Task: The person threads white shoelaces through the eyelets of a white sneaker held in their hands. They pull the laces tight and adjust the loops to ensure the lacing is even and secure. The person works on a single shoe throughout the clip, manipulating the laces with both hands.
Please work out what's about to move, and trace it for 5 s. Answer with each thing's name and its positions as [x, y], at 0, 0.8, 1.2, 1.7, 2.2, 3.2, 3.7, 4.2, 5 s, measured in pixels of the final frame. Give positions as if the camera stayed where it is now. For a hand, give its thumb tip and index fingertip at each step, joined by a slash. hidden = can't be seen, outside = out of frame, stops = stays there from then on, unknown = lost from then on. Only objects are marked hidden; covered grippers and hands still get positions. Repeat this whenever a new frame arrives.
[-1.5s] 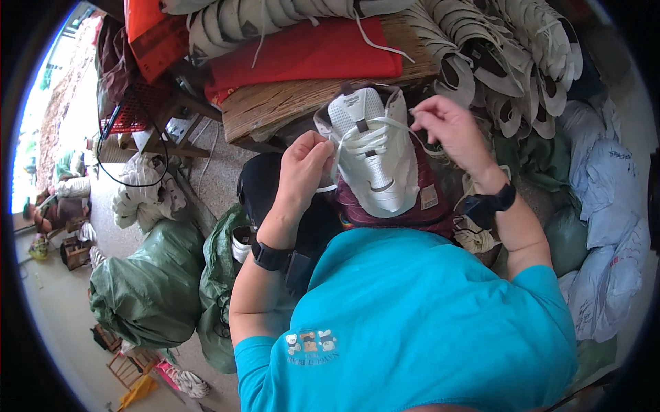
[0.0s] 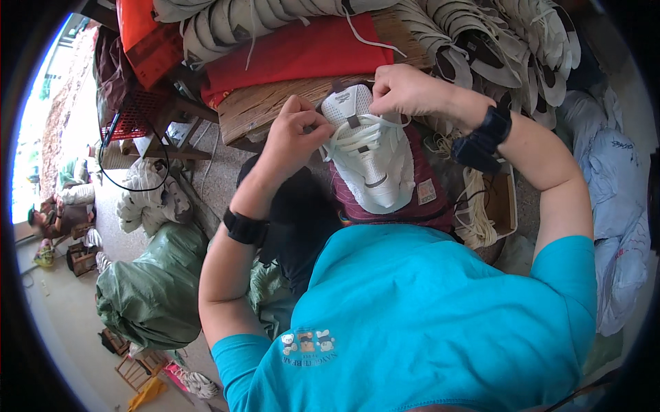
white shoelace: [358, 132] [343, 131] [352, 129] [360, 122] [358, 124] [360, 124] [355, 128] [356, 124] [368, 127]
left hand: [330, 129]/[328, 127] [293, 67]/[321, 69] [296, 91]/[317, 90] [278, 125]/[282, 111] [305, 134]/[305, 112] [317, 127]/[321, 108] [312, 132]/[318, 115] [325, 119]/[315, 120] [320, 106]/[323, 94]
right hand: [372, 109]/[384, 112] [341, 53]/[334, 59] [339, 62]/[324, 63] [409, 74]/[397, 78] [396, 96]/[394, 90] [390, 95]/[390, 86] [395, 105]/[386, 90] [375, 103]/[390, 99] [384, 85]/[372, 92]

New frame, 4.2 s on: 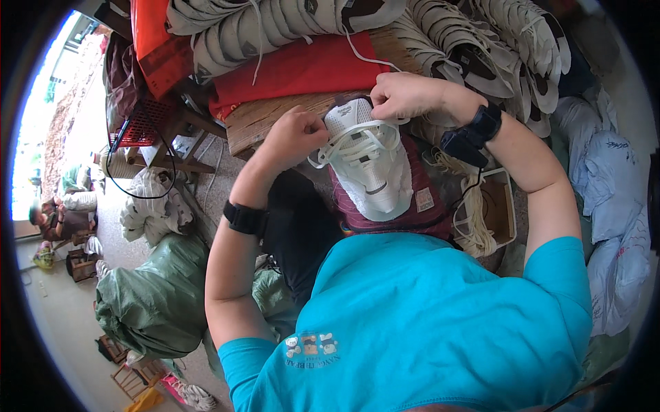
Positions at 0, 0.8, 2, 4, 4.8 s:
white sneaker upper: [368, 158] [377, 162] [335, 20] hidden outside
white shoelace: [358, 136] [369, 139] [310, 5] hidden hidden
white sneaker upper: hidden hidden hidden [258, 258] [241, 233]
left hand: [328, 132]/[319, 133] [324, 119]/[327, 109] [276, 38]/[273, 37] [263, 261]/[265, 262] [222, 246]/[220, 243]
right hand: [375, 116]/[389, 113] [383, 99]/[372, 106] outside/[302, 6] outside [337, 70]/[331, 73]

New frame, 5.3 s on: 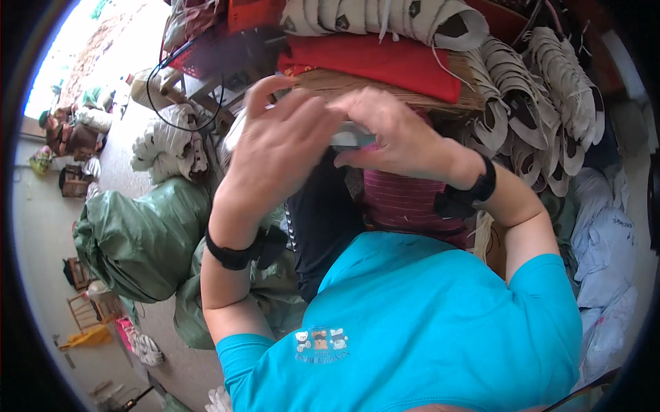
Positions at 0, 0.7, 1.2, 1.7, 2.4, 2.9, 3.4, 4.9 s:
white sneaker upper: [309, 126] [416, 161] [412, 163] [410, 157] stops
white shoelace: hidden hidden hidden hidden [481, 228] [467, 167] [442, 161] [428, 151]
left hand: [322, 134]/[331, 120] [404, 132]/[378, 98] [390, 125]/[377, 106] [351, 103]/[333, 79] [299, 116]/[296, 91] [289, 125]/[291, 94] [281, 134]/[280, 98] [329, 146]/[325, 84]
right hand: [343, 145]/[331, 106] [446, 153]/[445, 143] [425, 125]/[417, 111] [478, 236]/[475, 239] [480, 224]/[476, 227] [471, 170]/[463, 170] [445, 162]/[436, 163] [429, 161]/[414, 160]

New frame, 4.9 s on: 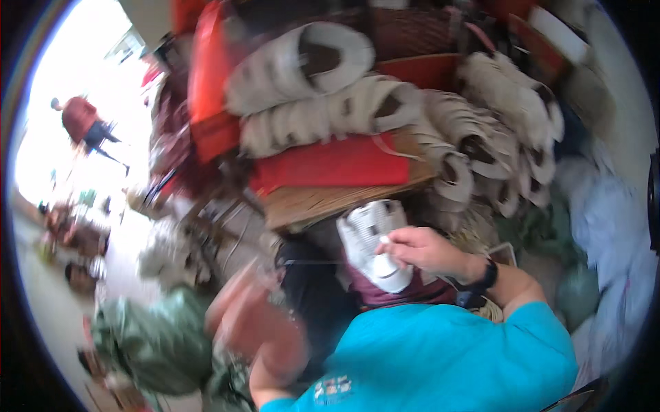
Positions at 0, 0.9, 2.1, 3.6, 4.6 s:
white shoelace: [386, 241] [401, 233] [387, 244] [386, 249] [374, 259]
left hand: [291, 276]/[275, 230] [362, 256]/[370, 262] [364, 265]/[361, 262] [372, 263]/[370, 256] [192, 311]/[194, 304]
right hand: [388, 250]/[376, 252] [443, 205]/[436, 204] [394, 243]/[396, 240] [383, 252]/[383, 248] [456, 242]/[455, 239]

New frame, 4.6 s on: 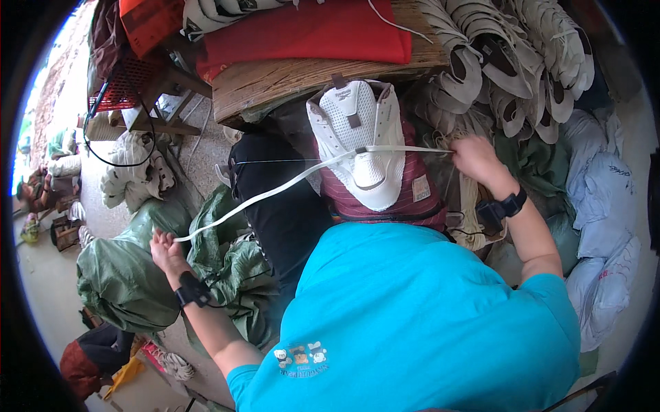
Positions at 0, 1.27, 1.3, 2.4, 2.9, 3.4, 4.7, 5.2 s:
white shoelace: [351, 153] [353, 154] [353, 154] [361, 151] [356, 152] [366, 149] [359, 147] [357, 151]
left hand: [152, 235]/[153, 225] [339, 162]/[340, 173] [340, 162]/[340, 173] [331, 172]/[340, 150] [332, 164]/[335, 144] [344, 151]/[329, 150] [343, 132]/[333, 139] [334, 107]/[337, 112]
right hand: [453, 150]/[452, 145] [402, 130]/[391, 130] [398, 134]/[388, 137] [379, 145]/[387, 160] [374, 146]/[371, 126] [387, 149]/[373, 130] [381, 149]/[379, 129] [371, 139]/[377, 133]

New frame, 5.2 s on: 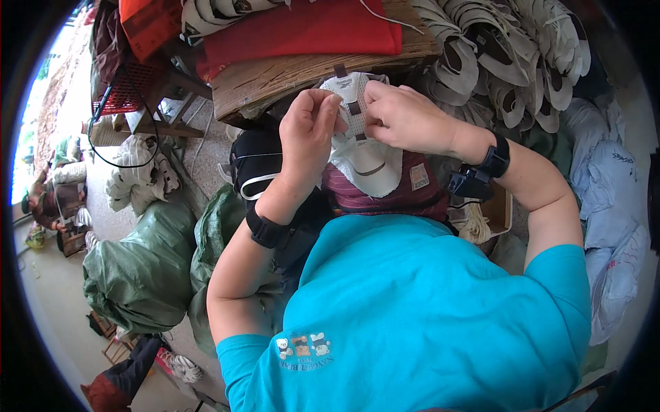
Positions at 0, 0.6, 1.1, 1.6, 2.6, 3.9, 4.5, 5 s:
white sneaker upper: [361, 134] [347, 134] [347, 134] [347, 134] [349, 124] [358, 125] [356, 131] [356, 131]
white shoelace: [358, 139] [359, 135] [350, 127] [403, 73] [343, 133] [296, 132] [292, 104] [352, 132]
left hand: [334, 97]/[337, 102] [344, 99]/[343, 103] [335, 99]/[336, 94] [379, 151]/[398, 125] outside unknown
right hand: [371, 128]/[378, 122] [357, 87]/[353, 94] [358, 108]/[349, 104] unknown

